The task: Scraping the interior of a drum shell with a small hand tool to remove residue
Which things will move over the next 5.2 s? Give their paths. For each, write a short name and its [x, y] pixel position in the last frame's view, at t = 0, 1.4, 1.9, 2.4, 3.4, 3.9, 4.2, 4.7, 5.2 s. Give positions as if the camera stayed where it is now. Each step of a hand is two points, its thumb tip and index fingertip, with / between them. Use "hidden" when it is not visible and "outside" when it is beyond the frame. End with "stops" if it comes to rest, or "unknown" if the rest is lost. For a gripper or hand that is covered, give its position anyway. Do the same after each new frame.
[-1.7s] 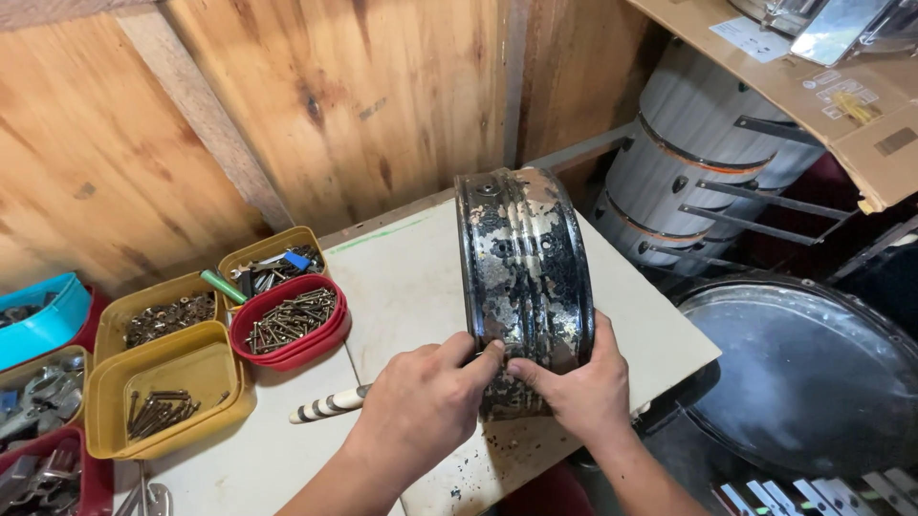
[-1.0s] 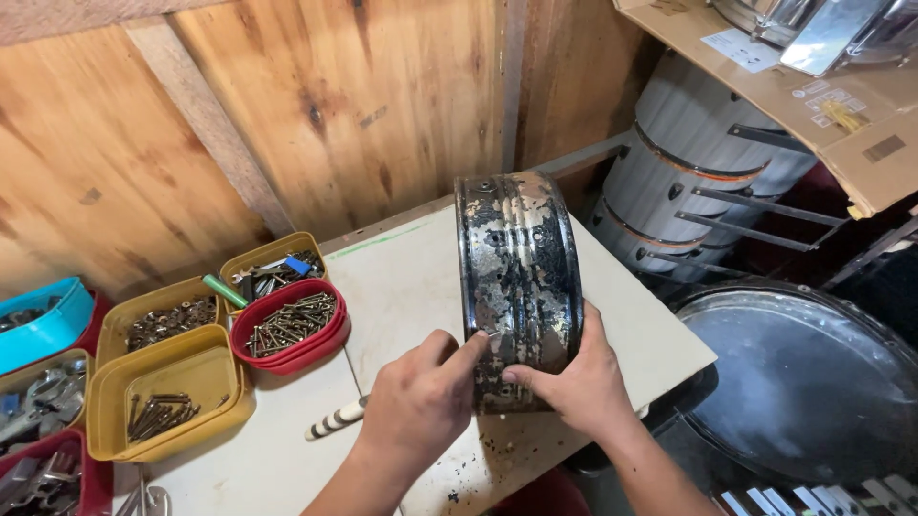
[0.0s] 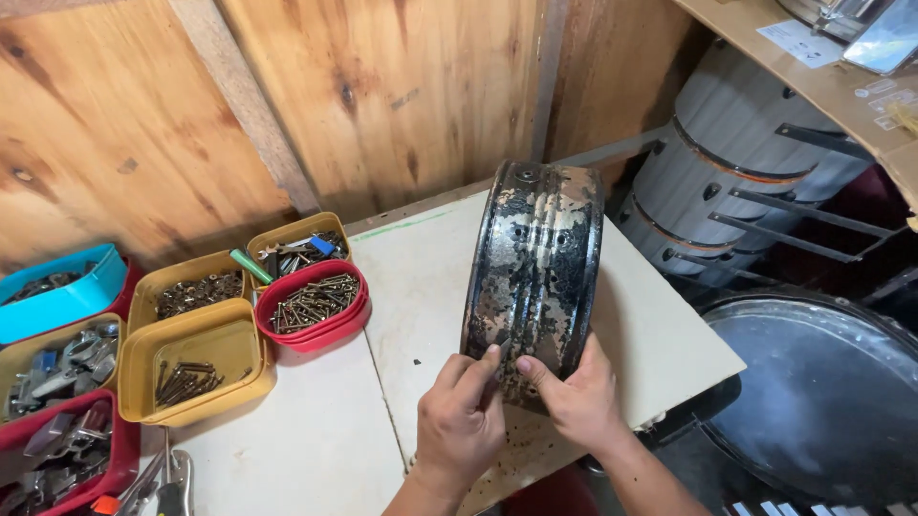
scraper knife with striped handle: [442, 420] [380, 387] [366, 379] [380, 365] [363, 358] [355, 339] [374, 310] [373, 284] [376, 301]
left hand: [495, 377]/[496, 348] [465, 355]/[489, 333] [440, 356]/[471, 337] [457, 356]/[484, 348] [451, 357]/[466, 351] [443, 322]/[459, 320] [474, 302]/[478, 294] [466, 265]/[487, 254] [481, 301]/[494, 294]
right hand: [521, 356]/[556, 328] [535, 342]/[559, 305] [536, 337]/[561, 296] [537, 335]/[562, 295] [541, 325]/[564, 281] [528, 324]/[556, 311] [524, 373]/[576, 393] [524, 378]/[583, 401] [544, 349]/[551, 360]

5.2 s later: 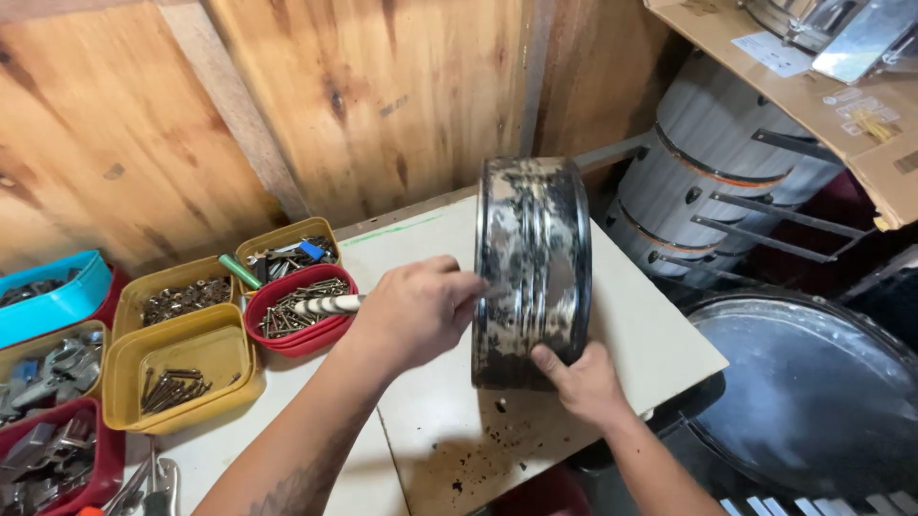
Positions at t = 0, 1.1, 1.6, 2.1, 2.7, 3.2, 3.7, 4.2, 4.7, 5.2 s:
scraper knife with striped handle: [366, 302] [358, 331] [363, 315] [363, 293] [369, 305] [375, 335] [368, 337] [363, 334] [371, 334] [365, 349]
left hand: [470, 302]/[483, 295] [455, 327]/[456, 334] [456, 296]/[472, 282] [472, 291]/[484, 285] [475, 314]/[486, 325] [482, 347]/[478, 353] [467, 333]/[480, 320] [462, 322]/[482, 307] [468, 323]/[485, 322] [445, 343]/[458, 337]
right hand: [533, 349]/[540, 360] [535, 293]/[542, 310] [543, 318]/[543, 296] [537, 360]/[570, 382] [532, 377]/[586, 399] [537, 364]/[544, 369] [539, 346]/[540, 355] [550, 257]/[555, 277] [553, 291]/[547, 310] [554, 304]/[538, 311]

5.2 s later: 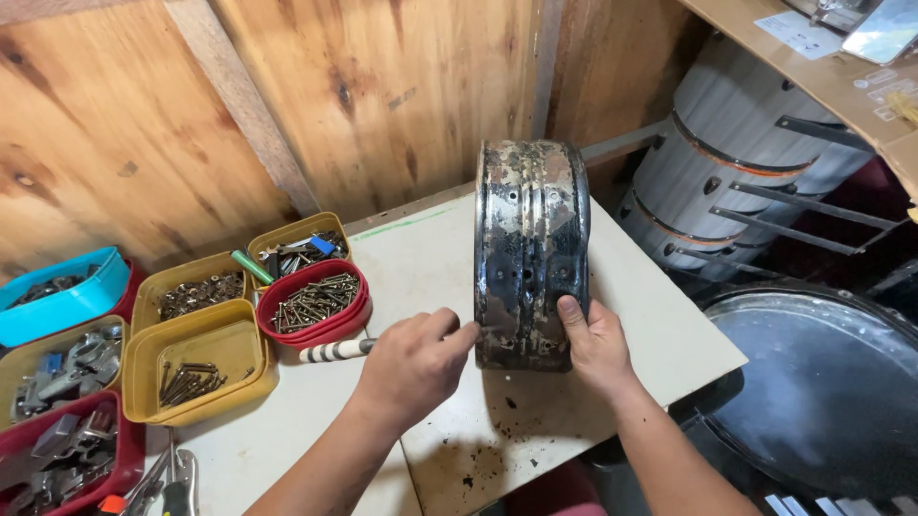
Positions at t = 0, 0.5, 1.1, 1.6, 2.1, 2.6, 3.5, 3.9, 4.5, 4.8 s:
metal drum shell with peeling black paint: [532, 255] [532, 254] [533, 253] [541, 277] [530, 280] [520, 278] [526, 275] stops
scraper knife with striped handle: [373, 345] [391, 372] [385, 355] [376, 363] [398, 419] [448, 390] [442, 389] [434, 388] [437, 412] [419, 399]
left hand: [454, 339]/[466, 334] [473, 345]/[482, 335] [458, 329]/[471, 318] [463, 342]/[478, 328] [450, 385]/[476, 341] [467, 372]/[460, 339] [455, 378]/[456, 342] [444, 373]/[444, 342] [480, 398]/[495, 366] [460, 369]/[463, 330]
right hand: [564, 299]/[548, 306] [563, 302]/[549, 317] [551, 348]/[564, 372] [578, 299]/[565, 279] [556, 324]/[541, 349] [523, 339]/[542, 380] [529, 341]/[565, 382] [540, 329]/[558, 361] stops

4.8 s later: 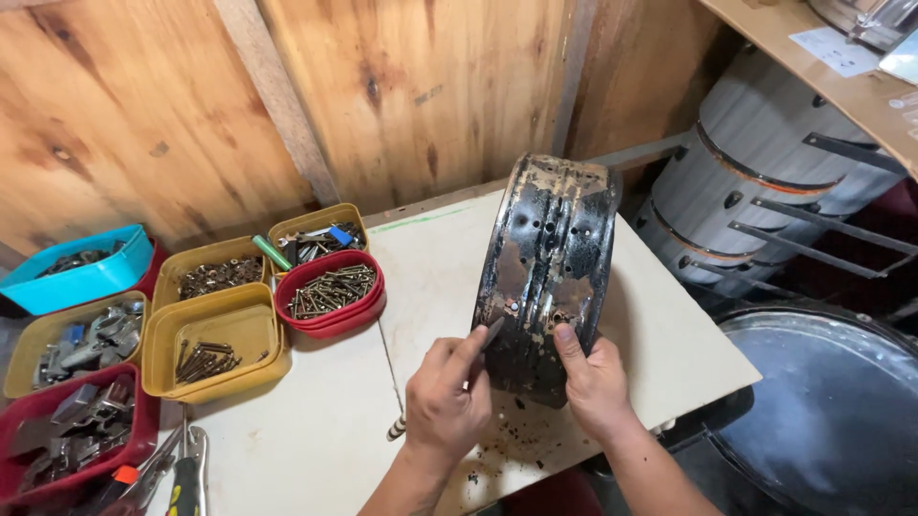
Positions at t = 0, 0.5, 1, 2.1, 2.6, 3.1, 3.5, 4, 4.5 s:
metal drum shell with peeling black paint: [548, 275] [548, 265] [562, 281] [561, 274] [556, 271] [553, 258] [551, 258] [551, 251] [552, 249]
scraper knife with striped handle: [435, 391] [403, 403] [401, 388] [428, 420] [415, 404] [416, 386] [406, 399] [413, 366] [408, 370]
left hand: [476, 365]/[482, 326] [469, 368]/[477, 350] [485, 378]/[508, 350] [499, 391]/[517, 358] [475, 392]/[497, 364] [473, 362]/[492, 345] [466, 369]/[485, 348] [466, 339]/[486, 322] [465, 356]/[493, 340]
right hand: [560, 327]/[579, 363] [548, 373]/[554, 359] [599, 319]/[582, 321] [596, 308]/[578, 317] [587, 312]/[571, 323] [586, 312]/[601, 349] [600, 237]/[571, 257] [598, 219]/[570, 232] [599, 214]/[570, 223]

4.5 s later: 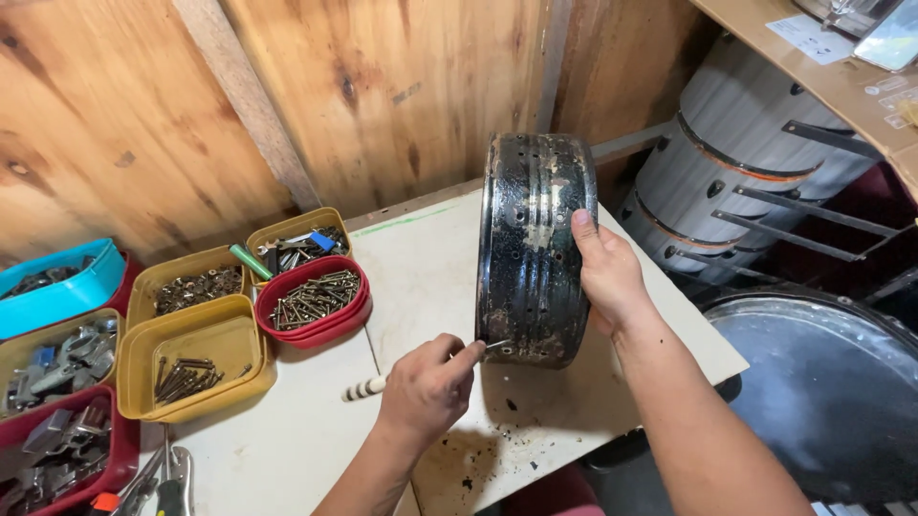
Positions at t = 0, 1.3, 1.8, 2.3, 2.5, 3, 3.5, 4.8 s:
metal drum shell with peeling black paint: [535, 249] [531, 242] [527, 249] [535, 278] stops
scraper knife with striped handle: [393, 380] [388, 404] [388, 420] [395, 400] [388, 400] [379, 399] [452, 399] [430, 429]
left hand: [451, 363]/[479, 345] [439, 389]/[447, 370] [441, 387]/[444, 372] [466, 359]/[471, 334] [462, 379]/[477, 362] [453, 350]/[465, 321] [473, 383]/[476, 342] [466, 403]/[481, 366]
right hand: [581, 213]/[553, 222] [565, 289]/[577, 302] [542, 351]/[540, 337] [588, 310]/[563, 324] [587, 312]/[561, 322] [586, 316]/[563, 330] [585, 321]/[558, 325] [501, 365]/[542, 345]

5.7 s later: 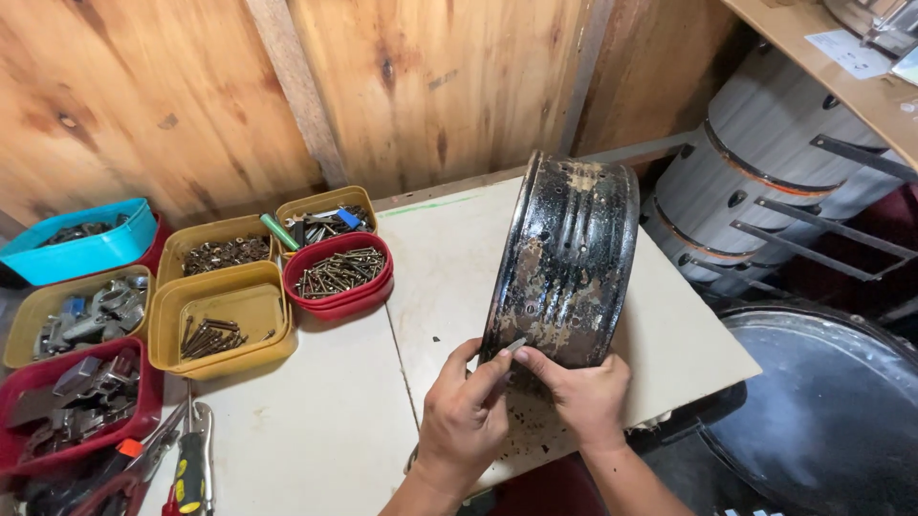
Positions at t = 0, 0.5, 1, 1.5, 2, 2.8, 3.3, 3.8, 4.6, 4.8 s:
scraper knife with striped handle: [456, 413] [483, 382] [431, 382] [454, 387] [473, 379] [483, 379] [487, 374] [547, 361] [523, 370] [448, 375]
left hand: [489, 385]/[507, 352] [501, 369]/[506, 339] [512, 352]/[522, 331] [525, 342]/[526, 331] [524, 363]/[551, 331] [529, 356]/[541, 328] [546, 341]/[568, 315] [563, 354]/[573, 313] [547, 359]/[568, 322] [505, 386]/[544, 353]
right hand: [520, 349]/[541, 336] [548, 343]/[576, 363] [606, 330]/[571, 326] [562, 369]/[565, 344] [585, 341]/[599, 371] [626, 256]/[608, 267] [597, 352]/[580, 347] [603, 319]/[588, 326] [598, 317]/[591, 335] [608, 302]/[591, 310]

